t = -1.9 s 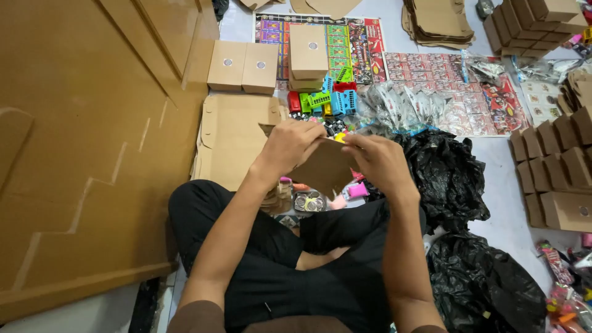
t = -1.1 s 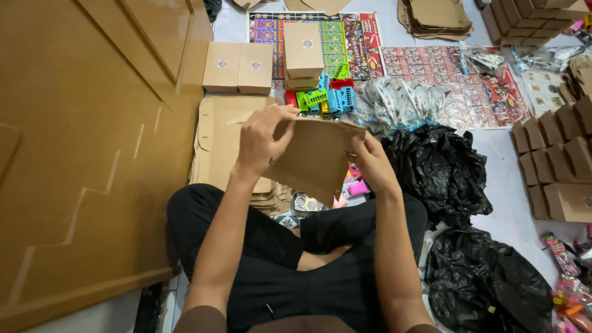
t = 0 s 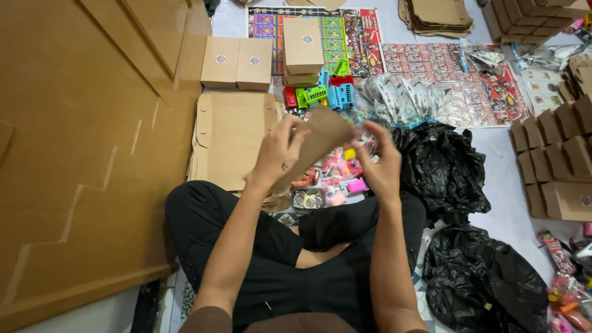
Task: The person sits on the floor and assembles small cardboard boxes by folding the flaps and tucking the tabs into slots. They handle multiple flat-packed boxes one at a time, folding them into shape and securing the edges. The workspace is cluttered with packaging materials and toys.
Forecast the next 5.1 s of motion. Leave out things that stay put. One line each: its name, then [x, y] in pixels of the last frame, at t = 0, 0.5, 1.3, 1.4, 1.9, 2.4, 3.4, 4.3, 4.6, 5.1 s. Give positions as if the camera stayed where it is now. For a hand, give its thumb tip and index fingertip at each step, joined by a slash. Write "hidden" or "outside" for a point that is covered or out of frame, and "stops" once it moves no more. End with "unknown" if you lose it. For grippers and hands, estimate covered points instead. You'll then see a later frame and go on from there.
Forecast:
brown cardboard box blank with round sticker: [307, 148] [298, 104] [303, 128] [303, 128] [298, 133] [273, 130] [296, 129] [311, 126] [318, 123] [330, 148]
left hand: [309, 133]/[303, 127] [257, 119]/[249, 116] [292, 146]/[294, 147] [285, 145]/[287, 141] [291, 143]/[291, 152] [269, 154]/[261, 152] [279, 155]/[280, 165] [294, 153]/[296, 154] [291, 150]/[288, 147] [251, 142]/[282, 133]
right hand: [350, 146]/[363, 123] [308, 184]/[313, 148] [343, 150]/[342, 140] [342, 150]/[342, 140] [312, 149]/[311, 142] [309, 157]/[341, 138] [320, 158]/[323, 154] [335, 154]/[333, 154] [346, 151]/[346, 147] [358, 153]/[356, 146]

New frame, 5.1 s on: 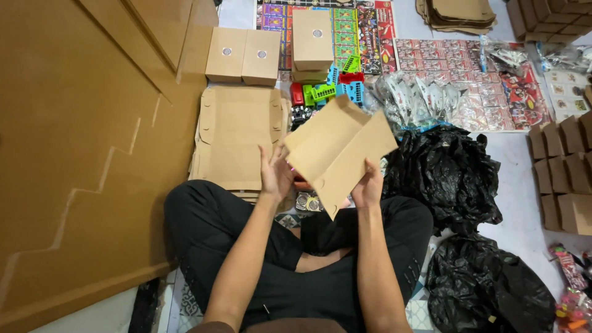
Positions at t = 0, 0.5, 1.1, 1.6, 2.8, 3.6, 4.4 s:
brown cardboard box blank with round sticker: [339, 153] [335, 165] [289, 124] [285, 125] [333, 128] [323, 128] [320, 131]
left hand: [256, 144]/[289, 136] [300, 157]/[306, 157] [276, 144]/[269, 138] [296, 155]/[290, 146] [283, 149]/[283, 149] [274, 143]/[282, 154] [287, 151]/[293, 164]
right hand: [369, 159]/[367, 151] [357, 158]/[362, 149] [321, 169]/[327, 166] [317, 165]/[329, 158] [362, 157]/[364, 153] [350, 161]/[352, 156] [336, 164]/[335, 159]

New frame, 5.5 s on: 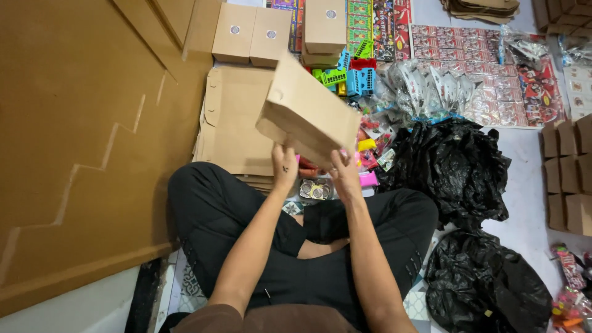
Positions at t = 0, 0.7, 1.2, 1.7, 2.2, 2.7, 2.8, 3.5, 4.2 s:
brown cardboard box blank with round sticker: [308, 113] [333, 132] [327, 136] [313, 132] [317, 134] [315, 136] [312, 136] [310, 135] [309, 131]
left hand: [295, 146]/[296, 140] [295, 134]/[297, 136] [313, 143]/[316, 122] [317, 141]/[287, 120] [317, 143]/[303, 130] [317, 144]/[309, 132] [319, 145]/[311, 137] [316, 144]/[310, 138] [317, 143]/[305, 131]

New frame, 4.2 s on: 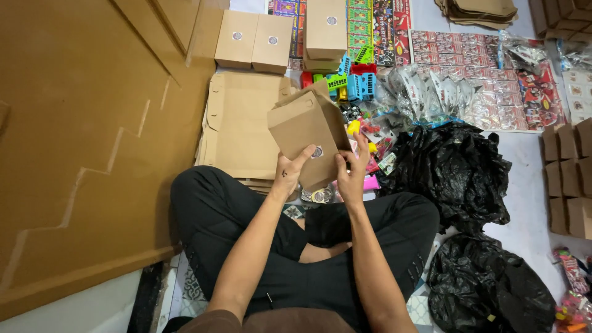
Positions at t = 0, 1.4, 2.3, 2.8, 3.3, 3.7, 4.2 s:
brown cardboard box blank with round sticker: [310, 137] [310, 125] [337, 125] [335, 124] [329, 126] [322, 126] [329, 137]
left hand: [318, 149]/[306, 137] [309, 143]/[308, 144] [290, 137]/[289, 132] [310, 145]/[310, 138] [313, 147]/[312, 146] [317, 150]/[314, 147] [294, 138]/[275, 118]
right hand: [335, 154]/[335, 154] [336, 154]/[348, 143] [351, 152]/[355, 143] [341, 158]/[345, 145] [343, 155]/[338, 146] [344, 151]/[341, 141] [369, 151]/[378, 141]

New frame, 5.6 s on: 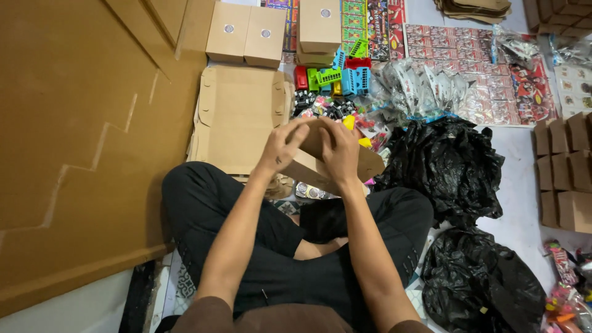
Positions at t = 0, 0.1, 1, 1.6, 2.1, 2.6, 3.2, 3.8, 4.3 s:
brown cardboard box blank with round sticker: [328, 159] [328, 159] [315, 161] [321, 160] [322, 162] [315, 164] [314, 164] [315, 159] [337, 152]
left hand: [310, 129]/[315, 120] [307, 121]/[316, 117] [307, 124]/[308, 121] [302, 120]/[304, 117] [304, 122]/[305, 121] [303, 123]/[304, 120] [303, 126]/[303, 122] [283, 112]/[282, 108] [290, 106]/[285, 92]

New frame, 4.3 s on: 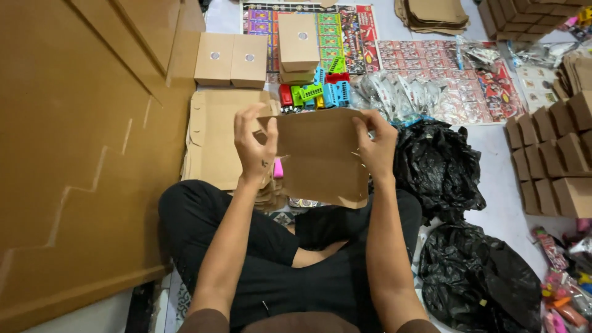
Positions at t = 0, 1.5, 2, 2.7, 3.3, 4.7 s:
brown cardboard box blank with round sticker: [319, 155] [335, 150] [337, 154] [328, 158] [318, 156] [309, 154]
left hand: [272, 118]/[266, 105] [289, 114]/[291, 96] [316, 132]/[315, 113] [314, 132]/[311, 129] [315, 135]/[314, 129] [321, 132]/[317, 131]
right hand: [354, 118]/[352, 116] [316, 137]/[323, 132] [321, 130]/[327, 131] [324, 138]/[326, 138] [326, 144]/[325, 139] [344, 149]/[344, 147]

